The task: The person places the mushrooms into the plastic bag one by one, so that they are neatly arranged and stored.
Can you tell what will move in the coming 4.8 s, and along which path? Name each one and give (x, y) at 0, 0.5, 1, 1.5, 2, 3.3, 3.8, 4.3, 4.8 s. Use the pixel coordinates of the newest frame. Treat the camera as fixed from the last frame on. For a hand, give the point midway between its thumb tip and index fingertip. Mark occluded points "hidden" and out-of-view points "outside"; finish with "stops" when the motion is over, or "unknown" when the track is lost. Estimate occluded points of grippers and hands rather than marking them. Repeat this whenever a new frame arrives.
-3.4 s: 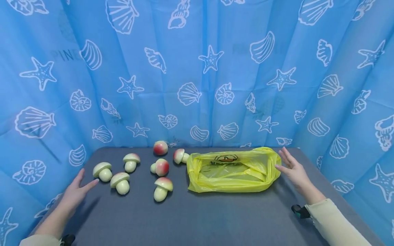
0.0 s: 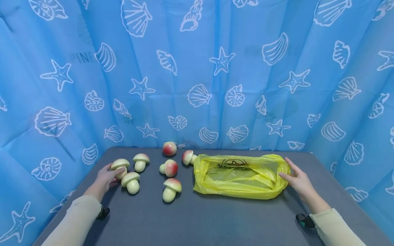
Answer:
pale toy mushroom: (121, 167) (120, 163) (125, 166) (135, 167) (149, 169) (168, 167) (179, 166) (183, 165) (188, 166)
left hand: (121, 165) (120, 163) (125, 164) (134, 166) (148, 167) (168, 166) (178, 165) (186, 164) (189, 164)

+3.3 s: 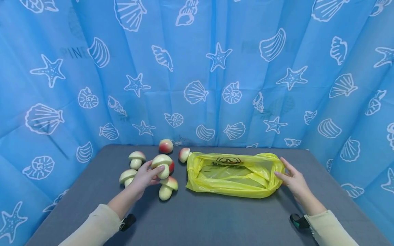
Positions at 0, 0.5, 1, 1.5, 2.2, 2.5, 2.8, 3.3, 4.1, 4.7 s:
pale toy mushroom: (163, 165) (174, 165) (178, 164) (183, 164) (196, 167) (202, 166) (210, 168) (220, 171) (236, 172) (251, 171)
left hand: (163, 164) (174, 163) (182, 162) (185, 162) (198, 164) (203, 164) (212, 166) (221, 169) (238, 170) (254, 170)

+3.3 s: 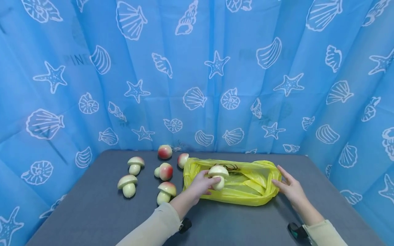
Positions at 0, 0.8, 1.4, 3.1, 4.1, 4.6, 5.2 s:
pale toy mushroom: (218, 176) (234, 177) (249, 177) (262, 177) stops
left hand: (219, 174) (236, 175) (252, 175) (259, 176) (250, 169) (237, 166) (222, 169)

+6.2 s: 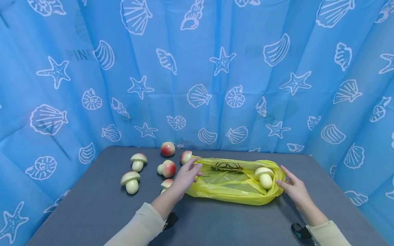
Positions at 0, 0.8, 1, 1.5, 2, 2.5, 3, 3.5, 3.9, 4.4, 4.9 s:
left hand: (204, 161) (188, 158) (184, 158) (173, 156) (162, 157) (154, 158) (140, 160) (132, 164) (130, 170) (132, 174) (135, 177)

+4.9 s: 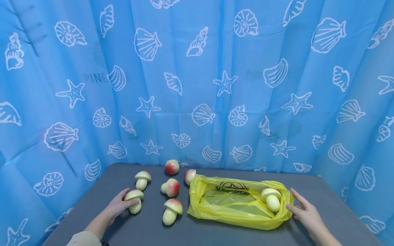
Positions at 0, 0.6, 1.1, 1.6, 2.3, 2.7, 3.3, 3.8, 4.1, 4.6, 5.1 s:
pale toy mushroom: (134, 201) (134, 200) (133, 199) (135, 196) (141, 192) (143, 190) (151, 186) (156, 185) (159, 187) (166, 188) (172, 187)
left hand: (138, 193) (139, 195) (137, 195) (138, 191) (144, 188) (145, 185) (153, 182) (158, 181) (161, 183) (169, 182) (175, 183)

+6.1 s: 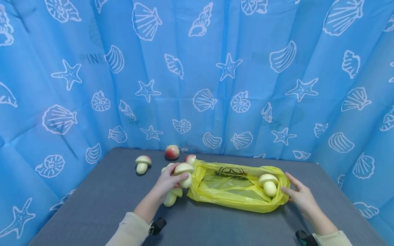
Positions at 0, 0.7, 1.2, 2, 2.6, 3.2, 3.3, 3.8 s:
pale toy mushroom: (185, 174) (192, 174) (197, 174) (205, 175) (212, 175) (219, 176) (220, 176) (231, 176)
left hand: (188, 169) (194, 169) (200, 170) (208, 171) (214, 170) (222, 171) (223, 171) (234, 172)

